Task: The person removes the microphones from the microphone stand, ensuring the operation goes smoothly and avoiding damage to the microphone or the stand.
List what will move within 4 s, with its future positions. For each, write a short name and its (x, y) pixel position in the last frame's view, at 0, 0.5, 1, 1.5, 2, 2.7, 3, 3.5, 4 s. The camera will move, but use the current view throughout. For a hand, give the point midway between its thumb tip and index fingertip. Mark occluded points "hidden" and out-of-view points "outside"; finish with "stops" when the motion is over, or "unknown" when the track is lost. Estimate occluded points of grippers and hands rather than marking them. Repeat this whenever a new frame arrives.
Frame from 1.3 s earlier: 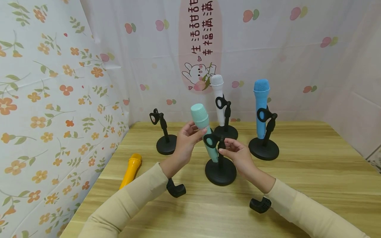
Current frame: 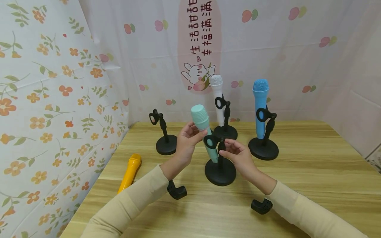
left hand: (206, 126) (205, 126) (205, 126) (205, 125) (205, 124) (204, 123) (203, 123) (201, 121) (199, 121)

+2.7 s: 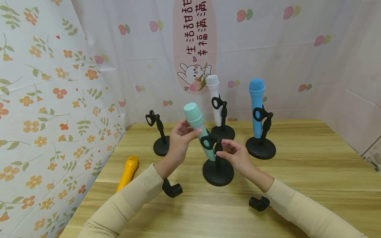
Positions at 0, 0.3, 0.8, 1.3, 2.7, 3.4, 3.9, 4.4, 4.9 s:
mint green microphone: (201, 131) (200, 131) (198, 129) (198, 129) (189, 132) (190, 136) (189, 140) (187, 146) (183, 150)
left hand: (200, 124) (199, 124) (197, 122) (195, 121) (186, 121) (188, 124) (187, 127) (185, 130) (181, 133)
right hand: (221, 148) (220, 148) (221, 148) (221, 148) (222, 147) (222, 147) (222, 147) (222, 144) (222, 140)

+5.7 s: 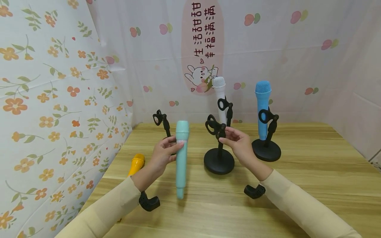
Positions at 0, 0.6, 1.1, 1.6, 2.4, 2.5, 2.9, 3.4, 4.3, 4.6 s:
mint green microphone: (182, 159) (175, 166) (171, 171) (166, 175) (159, 180) (159, 181) (157, 183) stops
black microphone stand: (220, 145) (216, 139) (212, 135) (208, 132) (203, 127) (203, 127) (200, 127) (198, 126) stops
left hand: (183, 140) (178, 147) (174, 152) (169, 154) (165, 161) (164, 162) (162, 164) (162, 165) stops
right hand: (224, 133) (220, 127) (215, 124) (211, 120) (205, 115) (204, 116) (201, 115) (200, 114) stops

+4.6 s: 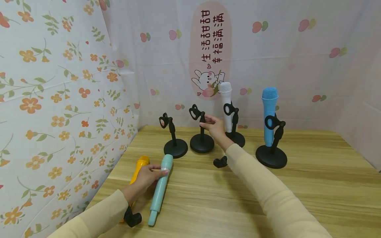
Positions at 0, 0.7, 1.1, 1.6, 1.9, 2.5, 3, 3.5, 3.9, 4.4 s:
left hand: (166, 170) (167, 171) (166, 171) (165, 171) (165, 171) (165, 171) (165, 170) (164, 170) (163, 164) (166, 156)
right hand: (204, 119) (203, 120) (202, 121) (201, 121) (201, 121) (201, 121) (201, 121) (203, 120) (207, 120) (211, 122)

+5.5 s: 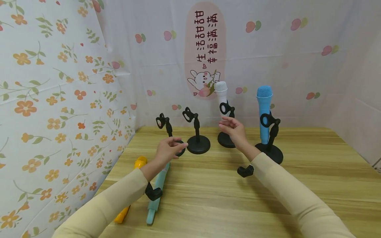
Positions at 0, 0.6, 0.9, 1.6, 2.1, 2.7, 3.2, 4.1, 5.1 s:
left hand: (187, 142) (202, 130) (209, 126) (220, 112) (222, 104) (222, 98) (225, 95) stops
right hand: (223, 121) (231, 122) (235, 122) (239, 121) (238, 119) (236, 116) stops

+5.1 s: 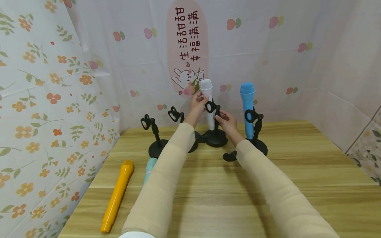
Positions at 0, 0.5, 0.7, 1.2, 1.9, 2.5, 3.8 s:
white microphone: (210, 106) (208, 107) (209, 107) (208, 109) (209, 112) (210, 119) (213, 131)
black microphone stand: (217, 124) (216, 126) (216, 127) (217, 129) (218, 134) (220, 141) (223, 154)
left hand: (208, 93) (207, 94) (207, 95) (207, 96) (208, 100) (209, 106) (212, 119)
right hand: (220, 112) (220, 114) (220, 115) (220, 117) (221, 121) (224, 127) (229, 141)

